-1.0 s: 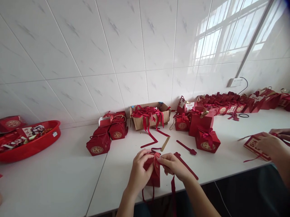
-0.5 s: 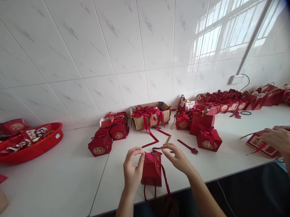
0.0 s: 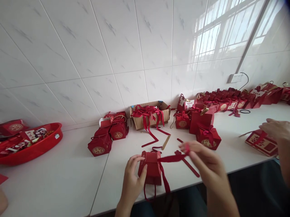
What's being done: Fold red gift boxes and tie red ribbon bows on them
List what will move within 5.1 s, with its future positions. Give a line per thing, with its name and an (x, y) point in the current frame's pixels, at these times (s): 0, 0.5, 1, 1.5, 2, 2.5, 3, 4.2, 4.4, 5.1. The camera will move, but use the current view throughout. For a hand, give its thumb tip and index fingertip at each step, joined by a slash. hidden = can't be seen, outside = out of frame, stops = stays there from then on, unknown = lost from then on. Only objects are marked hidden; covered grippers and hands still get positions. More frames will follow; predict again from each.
red gift box with cord handles: (150, 169) (153, 176) (154, 180) (155, 181) (156, 178) (156, 178) (156, 180) (158, 173) (158, 173) (157, 170)
red satin ribbon: (170, 159) (163, 184) (157, 177) (143, 166) (129, 169) (158, 171) (157, 171) (159, 165) (165, 161) (166, 161)
left hand: (145, 164)/(145, 159) (140, 165)/(139, 162) (141, 168)/(139, 164) (142, 165)/(142, 168) (113, 168)/(111, 171) (145, 169)/(145, 174) (143, 165)/(137, 176) (144, 167)/(141, 174) (138, 176)/(137, 180) (144, 174)/(147, 185)
right hand: (190, 154)/(186, 157) (155, 157)/(155, 164) (148, 161)/(148, 168) (147, 163)/(145, 168) (173, 163)/(172, 165) (169, 177)/(177, 179) (173, 171)/(170, 173) (174, 160)/(169, 161) (182, 165)/(178, 159) (175, 179)/(170, 177)

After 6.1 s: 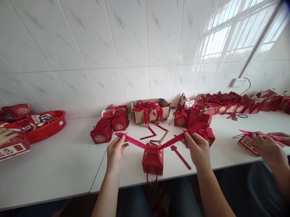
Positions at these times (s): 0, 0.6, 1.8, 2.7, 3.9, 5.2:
red satin ribbon: (163, 146) (161, 138) (157, 136) (148, 133) (153, 154) (157, 154)
left hand: (126, 136)/(126, 135) (139, 122)/(142, 120) (142, 120)/(147, 122) (144, 129)/(147, 136) (135, 157)/(134, 157) (144, 151)/(149, 157)
right hand: (186, 134)/(183, 132) (167, 119)/(165, 125) (160, 118)/(157, 123) (159, 133)/(150, 135) (178, 152)/(177, 147) (167, 150)/(166, 155)

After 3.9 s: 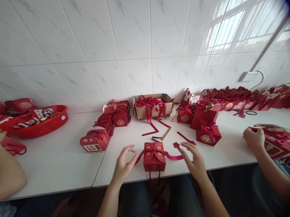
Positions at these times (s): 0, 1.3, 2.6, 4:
red gift box with cord handles: (155, 157) (159, 160) (158, 166) (154, 167)
left hand: (136, 154)/(136, 154) (146, 149)/(151, 154) (153, 158)/(156, 159) (145, 155)/(145, 155)
right hand: (181, 150)/(180, 145) (170, 148)/(168, 153) (161, 158)/(161, 161) (152, 159)/(152, 160)

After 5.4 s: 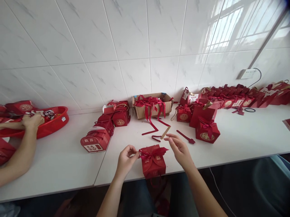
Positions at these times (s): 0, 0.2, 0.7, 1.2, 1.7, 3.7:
red satin ribbon: (152, 153) (152, 153) (146, 152) (146, 152) (148, 151) hidden
left hand: (141, 152)/(136, 153) (143, 150)/(142, 152) (142, 149)/(141, 157) (143, 154)/(141, 155) (142, 156)/(140, 153) (140, 161)/(138, 160)
right hand: (168, 140)/(163, 141) (158, 149)/(156, 147) (151, 156)/(149, 155) stops

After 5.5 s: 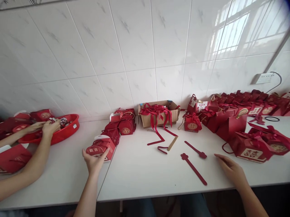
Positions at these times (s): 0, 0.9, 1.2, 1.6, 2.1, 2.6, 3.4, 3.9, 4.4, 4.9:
red gift box with cord handles: hidden (145, 157) (145, 156) (145, 163) (145, 162) (144, 162) (142, 163) (142, 162) (140, 164) (141, 164)
red satin ribbon: (157, 131) (157, 131) (157, 131) (157, 131) (157, 131) (157, 131) (157, 131) (157, 131) (158, 133) (160, 125)
right hand: (218, 160)/(215, 156) (217, 159)/(215, 157) (217, 159)/(215, 156) (218, 159)/(215, 157) (217, 159)/(214, 156) (217, 159)/(214, 156) (217, 159)/(214, 156) (209, 152)/(204, 150) (160, 138)/(161, 135) (168, 126)/(167, 129)

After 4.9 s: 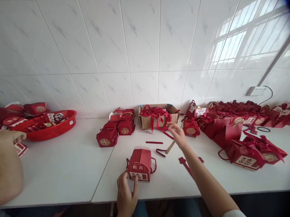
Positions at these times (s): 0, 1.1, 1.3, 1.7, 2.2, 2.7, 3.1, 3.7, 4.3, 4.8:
red gift box with cord handles: (140, 165) (143, 168) (144, 167) (144, 167) (144, 174) (142, 184) (142, 175) (143, 176) stops
red satin ribbon: (162, 127) (162, 183) (160, 182) (160, 183) (152, 175) (149, 193) (165, 190) (142, 166) stops
left hand: (135, 178)/(129, 171) (145, 174)/(145, 177) (145, 174)/(146, 178) (145, 176)/(146, 179) (144, 165)/(148, 171) (147, 163)/(150, 168) (132, 163)/(132, 157) (132, 161)/(133, 162) stops
right hand: (170, 128)/(169, 131) (160, 177)/(156, 171) (158, 177)/(153, 171) (159, 177)/(154, 172) (154, 175)/(154, 172) (154, 172)/(153, 162) (176, 179)/(173, 184) (146, 163)/(144, 171) (146, 163)/(146, 173) (147, 163)/(146, 172)

